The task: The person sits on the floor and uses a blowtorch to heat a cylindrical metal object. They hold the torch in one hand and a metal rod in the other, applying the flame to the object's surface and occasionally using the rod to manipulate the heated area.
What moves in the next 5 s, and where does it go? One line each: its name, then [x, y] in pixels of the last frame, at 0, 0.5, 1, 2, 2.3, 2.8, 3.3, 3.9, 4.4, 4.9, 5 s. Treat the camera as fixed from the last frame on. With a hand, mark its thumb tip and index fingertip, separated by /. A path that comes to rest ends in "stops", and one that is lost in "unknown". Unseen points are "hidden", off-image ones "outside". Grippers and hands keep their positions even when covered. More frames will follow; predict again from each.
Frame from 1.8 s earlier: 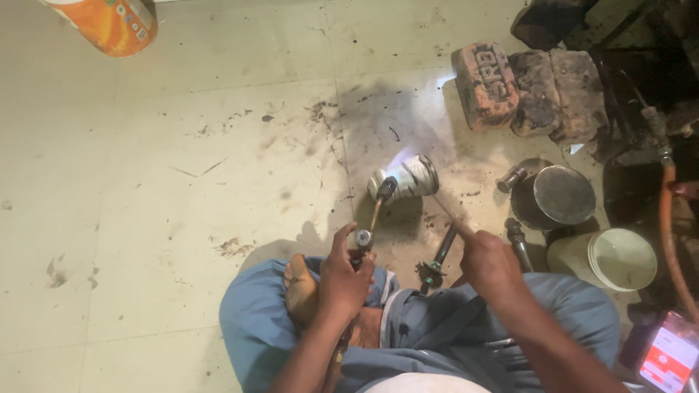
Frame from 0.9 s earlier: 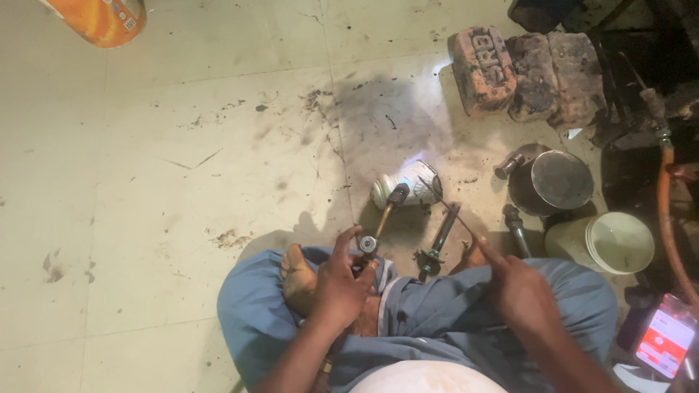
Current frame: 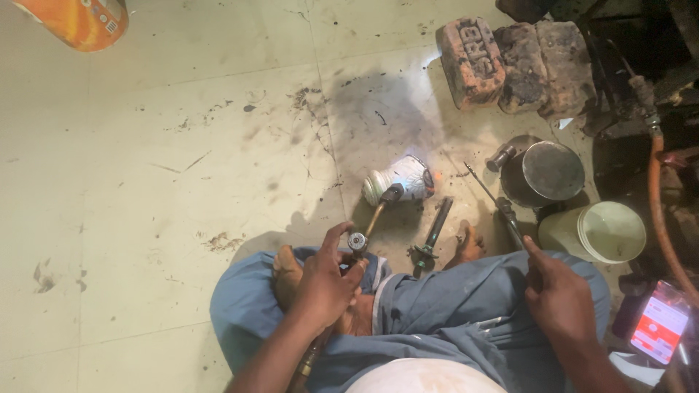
brass gas blowtorch: [364, 238] [350, 253] [342, 258] [345, 259] [342, 254] [345, 263] [342, 253] [347, 255] [346, 253] [339, 240] [333, 240]
thin metal rod: [500, 207] [498, 209] [497, 210] [446, 216] [431, 201] [438, 214] [422, 201] [446, 226] [438, 219] [441, 177] [444, 179]
white ribbed metal cylinder: [400, 182] [400, 182] [400, 182] [400, 182] [400, 182] [400, 182] [400, 182] [399, 179] [398, 176] [397, 164] [397, 167]
left hand: [365, 264]/[349, 226] [350, 280]/[335, 240] [343, 284]/[326, 242] [343, 286]/[328, 246] [342, 280]/[326, 241] [345, 286]/[329, 249] [343, 276]/[324, 241] [346, 281]/[327, 242] [345, 279]/[326, 240] [341, 264]/[320, 230] [335, 264]/[315, 230]
right hand: [533, 282]/[530, 239] [530, 281]/[528, 239] [531, 279]/[527, 239] [488, 270]/[477, 237] [464, 249]/[455, 221] [484, 264]/[471, 235] [460, 244]/[443, 217] [491, 274]/[477, 246] [484, 267]/[471, 240] [475, 222]/[466, 201] [478, 228]/[469, 206]

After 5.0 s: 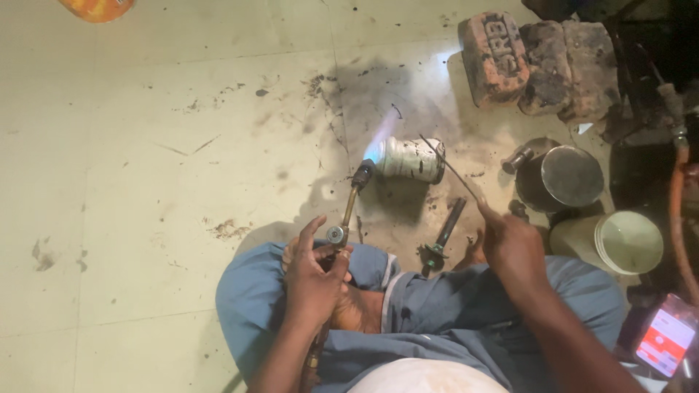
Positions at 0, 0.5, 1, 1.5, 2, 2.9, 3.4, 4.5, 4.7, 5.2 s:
brass gas blowtorch: [343, 231] [356, 226] [351, 205] [347, 186] [393, 165] [388, 172] [367, 178] [332, 189] [325, 188] [324, 184]
thin metal rod: [457, 175] [467, 187] [449, 132] [442, 116] [449, 106] [456, 119] [490, 132] [378, 145] [378, 148] [388, 155]
white ribbed metal cylinder: [412, 159] [414, 147] [408, 125] [409, 104] [411, 98] [410, 105] [412, 99] stops
left hand: [345, 255]/[325, 220] [357, 249]/[336, 216] [357, 221]/[336, 193] [355, 200]/[334, 175] [400, 178]/[380, 149] [393, 185]/[373, 156] [375, 191]/[355, 167] [337, 202]/[315, 176] [331, 203]/[309, 177] [330, 198]/[308, 173]
right hand: [488, 226]/[480, 204] [486, 232]/[481, 212] [480, 173]/[467, 155] [474, 153]/[461, 135] [481, 137]/[470, 124] [491, 152]/[480, 139] [501, 168]/[499, 153] [374, 163]/[375, 159] [374, 164]/[380, 156] [383, 179]/[385, 166]

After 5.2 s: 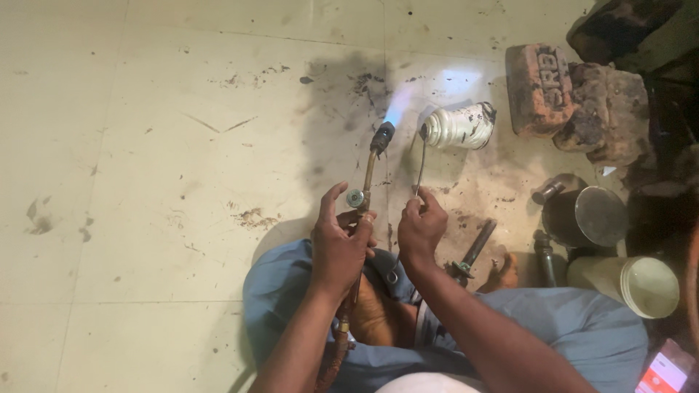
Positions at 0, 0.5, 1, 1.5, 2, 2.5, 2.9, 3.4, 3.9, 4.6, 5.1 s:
brass gas blowtorch: [365, 201] [376, 201] [405, 209] [409, 204] [404, 183] [405, 179] [411, 182] [432, 167] [426, 171] [415, 166] [417, 168]
thin metal rod: [421, 177] [447, 214] [487, 212] [504, 168] [540, 121] [557, 108] [537, 140] [522, 142] [524, 130] [519, 135] [523, 136]
white ribbed metal cylinder: [460, 127] [472, 137] [490, 129] [490, 111] [490, 92] [485, 97] [485, 104] [488, 99] [489, 93] [488, 91] [493, 88]
left hand: [371, 216]/[347, 185] [383, 217]/[360, 186] [408, 226]/[388, 193] [411, 222]/[395, 189] [408, 200]/[390, 170] [411, 195]/[392, 165] [416, 194]/[398, 165] [439, 181]/[433, 166] [432, 184]/[424, 167] [421, 181]/[407, 156] [423, 183]/[410, 156]
right hand: [413, 200]/[415, 187] [441, 249]/[444, 233] [476, 252]/[483, 234] [506, 199]/[508, 187] [552, 153]/[554, 149] [588, 128]/[576, 126] [554, 160]/[546, 149] [530, 171]/[525, 170] [532, 159]/[526, 161] [530, 165]/[521, 172] [535, 169]/[525, 175]

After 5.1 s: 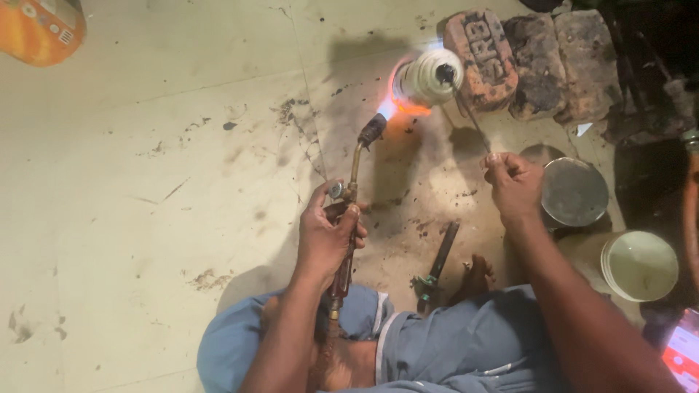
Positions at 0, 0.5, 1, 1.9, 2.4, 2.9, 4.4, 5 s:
brass gas blowtorch: [351, 192] [353, 204] [355, 222] [412, 226] [413, 223] [402, 230] [338, 228] [282, 211]
thin metal rod: [472, 122] [463, 158] [459, 152] [460, 145] [458, 146] [461, 140] [467, 152] [467, 167]
white ribbed metal cylinder: [427, 80] [404, 128] [403, 117] [402, 113] [399, 116] [402, 109] [399, 121] [398, 144]
left hand: [358, 208]/[344, 180] [357, 224]/[343, 189] [358, 241]/[337, 203] [409, 265]/[393, 216] [410, 262]/[393, 213] [401, 264]/[381, 221] [337, 252]/[313, 205] [279, 228]/[267, 179]
right hand: [493, 155]/[485, 163] [486, 186]/[479, 195] [480, 180]/[473, 189] [482, 176]/[474, 189] [481, 178]/[472, 192] [484, 173]/[475, 186] [492, 182]/[484, 195] [496, 196]/[488, 208]

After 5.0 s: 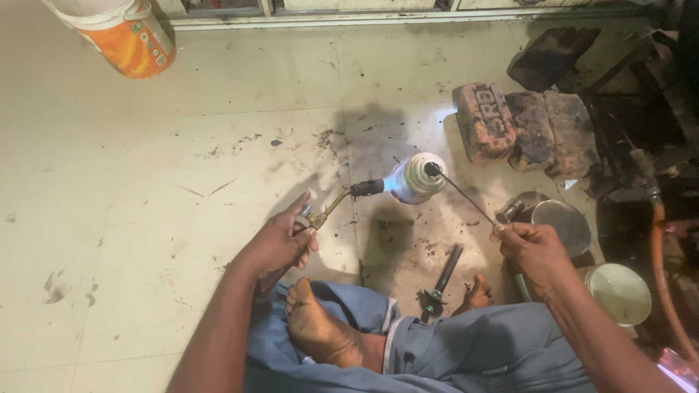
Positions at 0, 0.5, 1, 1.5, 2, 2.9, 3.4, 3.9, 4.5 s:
brass gas blowtorch: [317, 221] [308, 193] [313, 214] [318, 211] [317, 213] [326, 220] [352, 239] [367, 245] [395, 256]
thin metal rod: [473, 204] [469, 204] [466, 204] [457, 197] [451, 192] [457, 205] [464, 194] [460, 189] [463, 185]
white ribbed metal cylinder: [417, 179] [409, 178] [409, 188] [409, 185] [407, 188] [411, 174] [417, 163] [421, 151] [426, 150]
left hand: [313, 233]/[307, 193] [304, 209]/[296, 171] [310, 225]/[302, 186] [315, 222]/[307, 185] [314, 226]/[306, 188] [324, 232]/[314, 193] [351, 257]/[326, 213] [369, 263]/[340, 224] [397, 279]/[366, 238]
right hand: [497, 230]/[490, 240] [552, 204]/[534, 213] [497, 227]/[490, 215] [495, 220]/[480, 208] [485, 215]/[471, 207] [473, 230]/[469, 237] [478, 216]/[474, 226] [469, 215]/[465, 223] [471, 212]/[468, 222]

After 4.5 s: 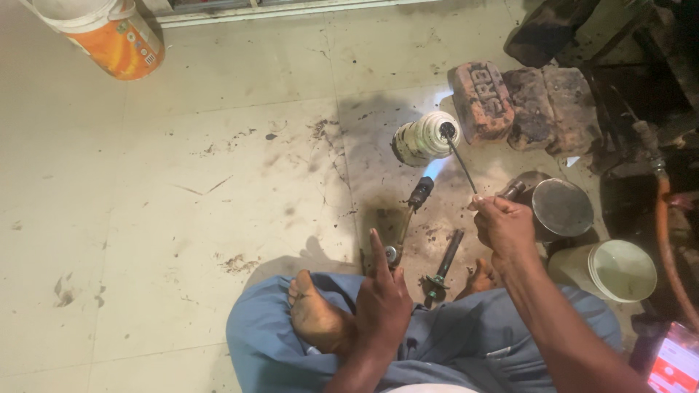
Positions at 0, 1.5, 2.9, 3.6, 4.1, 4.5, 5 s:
brass gas blowtorch: [399, 249] [359, 239] [311, 181] [319, 173] [317, 181] [316, 192] [332, 210]
thin metal rod: [465, 172] [454, 181] [453, 207] [461, 195] [464, 189] [468, 182] [464, 175]
white ribbed metal cylinder: [425, 139] [409, 155] [404, 183] [412, 168] [415, 164] [418, 155] [417, 150]
left hand: [402, 272]/[368, 233] [358, 255]/[334, 209] [307, 191]/[306, 151] [317, 183]/[317, 137] [314, 194]/[311, 149] [315, 205]/[304, 163] [333, 226]/[305, 183]
right hand: [476, 200]/[472, 210] [471, 206]/[468, 216] [474, 230]/[469, 240] [482, 219]/[479, 228] [484, 213]/[481, 224] [486, 207]/[482, 216] [480, 199]/[477, 209]

